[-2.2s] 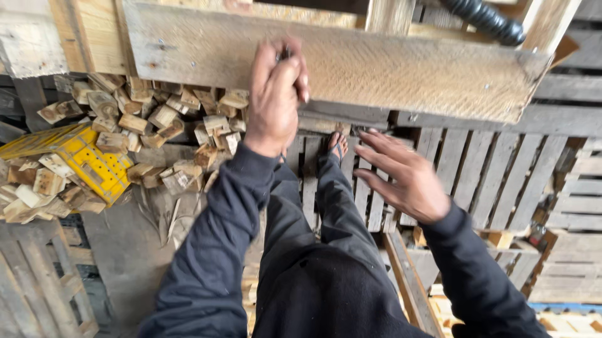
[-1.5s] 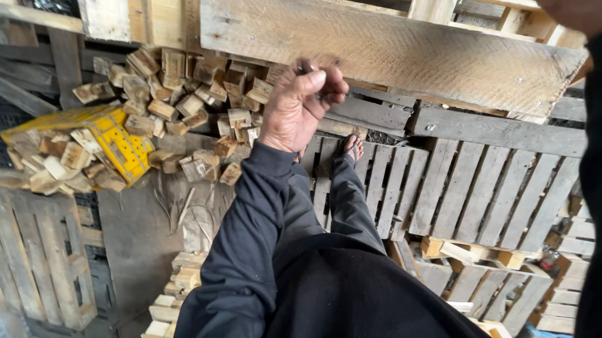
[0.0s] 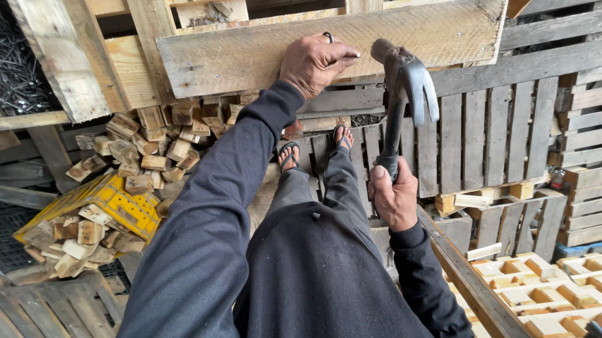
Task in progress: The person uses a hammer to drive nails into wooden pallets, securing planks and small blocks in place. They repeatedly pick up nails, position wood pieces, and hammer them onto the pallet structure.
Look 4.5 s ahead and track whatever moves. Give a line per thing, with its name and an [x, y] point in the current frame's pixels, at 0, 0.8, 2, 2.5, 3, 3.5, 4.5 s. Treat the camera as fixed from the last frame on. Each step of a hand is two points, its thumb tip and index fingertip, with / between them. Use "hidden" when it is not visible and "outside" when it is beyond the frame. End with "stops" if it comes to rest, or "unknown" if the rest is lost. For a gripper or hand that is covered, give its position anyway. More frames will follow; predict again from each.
claw hammer with black grip: [395, 117] outside hidden [564, 173] [382, 107] [384, 100] [409, 96]
handful of nails: [350, 54] [295, 10] hidden [288, 4] outside [294, 44] hidden
left hand: [356, 61]/[357, 52] [299, 8]/outside [296, 1]/outside outside outside [289, 34]/[300, 42] [306, 19]/[308, 1]
right hand: [375, 163]/[376, 166] outside/[550, 188] unknown

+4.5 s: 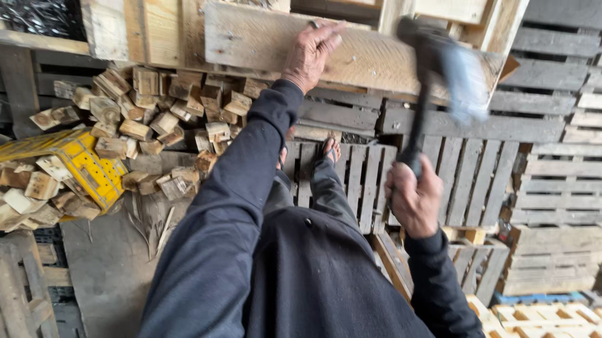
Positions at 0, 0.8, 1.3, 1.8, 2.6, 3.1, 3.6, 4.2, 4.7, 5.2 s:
claw hammer with black grip: [419, 122] [402, 51] [405, 110] [370, 124] [377, 151] [397, 115] [392, 118] [430, 93] [409, 109] outside
right hand: [400, 164]/[395, 165] [415, 42]/[411, 75] [390, 149]/[395, 150] [401, 143]/[404, 123] [369, 179]/[372, 183] [407, 136]/[397, 147] [396, 150]/[396, 159] [432, 156]/[424, 160] [387, 151]/[381, 165] [427, 45]/[442, 44]

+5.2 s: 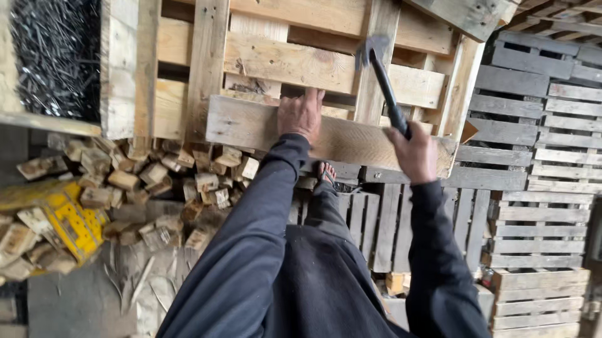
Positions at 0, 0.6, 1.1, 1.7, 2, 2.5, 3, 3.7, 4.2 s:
claw hammer with black grip: [388, 92] [389, 52] hidden hidden hidden hidden hidden hidden hidden
long wooden plank with attached blocks: [331, 137] [328, 106] [263, 138] [164, 304] outside outside outside outside outside
left hand: [323, 92]/[315, 93] [307, 48]/[317, 52] [211, 203]/[223, 195] outside/[206, 323] outside outside outside outside outside
right hand: [387, 134]/[400, 132] [372, 109]/[370, 95] [269, 186]/[263, 182] [154, 317]/[166, 306] outside outside outside outside outside

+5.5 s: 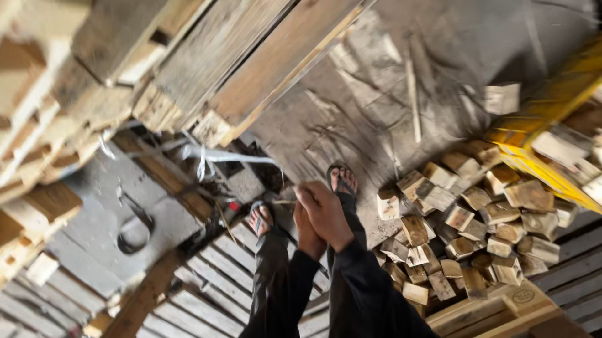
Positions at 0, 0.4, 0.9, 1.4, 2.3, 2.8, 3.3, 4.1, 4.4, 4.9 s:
tan wooden block: hidden hidden hidden hidden hidden hidden hidden [384, 320] [385, 325] outside
yellowish wooden block with nail holes: hidden hidden hidden hidden hidden [402, 305] [402, 305] [402, 305] [392, 295] outside
left hand: [327, 202]/[325, 190] [361, 282]/[371, 267] outside outside outside outside outside/[358, 329] [398, 315]/[383, 298] [396, 318]/[381, 302] outside/[406, 332]
right hand: [300, 191]/[298, 185] [365, 288]/[362, 276] outside outside outside outside [418, 310]/[427, 311] [385, 337]/[389, 327] [383, 294]/[400, 298] outside

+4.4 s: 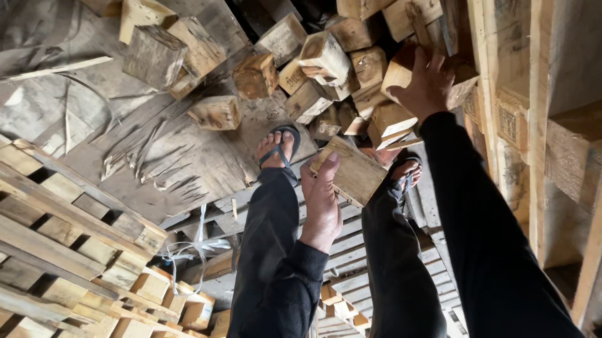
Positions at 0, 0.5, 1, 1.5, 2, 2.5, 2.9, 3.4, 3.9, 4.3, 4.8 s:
tan wooden block: [352, 172] [348, 231] hidden outside hidden hidden hidden hidden hidden hidden hidden
yellowish wooden block with nail holes: [403, 71] [423, 201] outside outside outside stops
gray weathered wooden block: [309, 101] [309, 101] [309, 101] [309, 101] [309, 101] [309, 101] [309, 101] [309, 101] [311, 101] [326, 124] [394, 216]
left hand: [330, 159]/[322, 155] [339, 220]/[308, 185] unknown
right hand: [393, 90]/[421, 52] [433, 216]/[462, 178] outside outside unknown

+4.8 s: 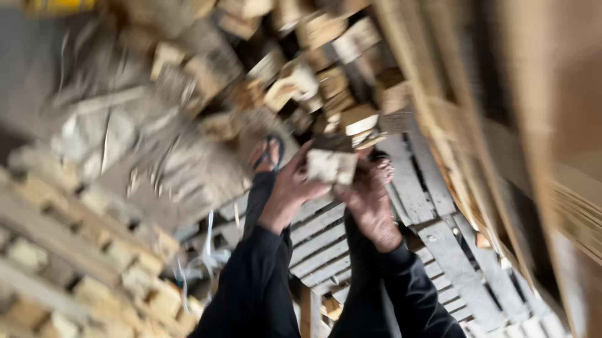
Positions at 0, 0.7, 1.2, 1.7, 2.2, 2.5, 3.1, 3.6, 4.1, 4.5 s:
gray weathered wooden block: [331, 162] outside outside outside outside outside outside outside outside outside
left hand: [325, 188]/[314, 144] outside outside outside outside outside outside outside [584, 318]/outside [582, 329]/outside
right hand: [339, 191]/[350, 162] outside outside outside outside outside outside outside [594, 328]/outside outside

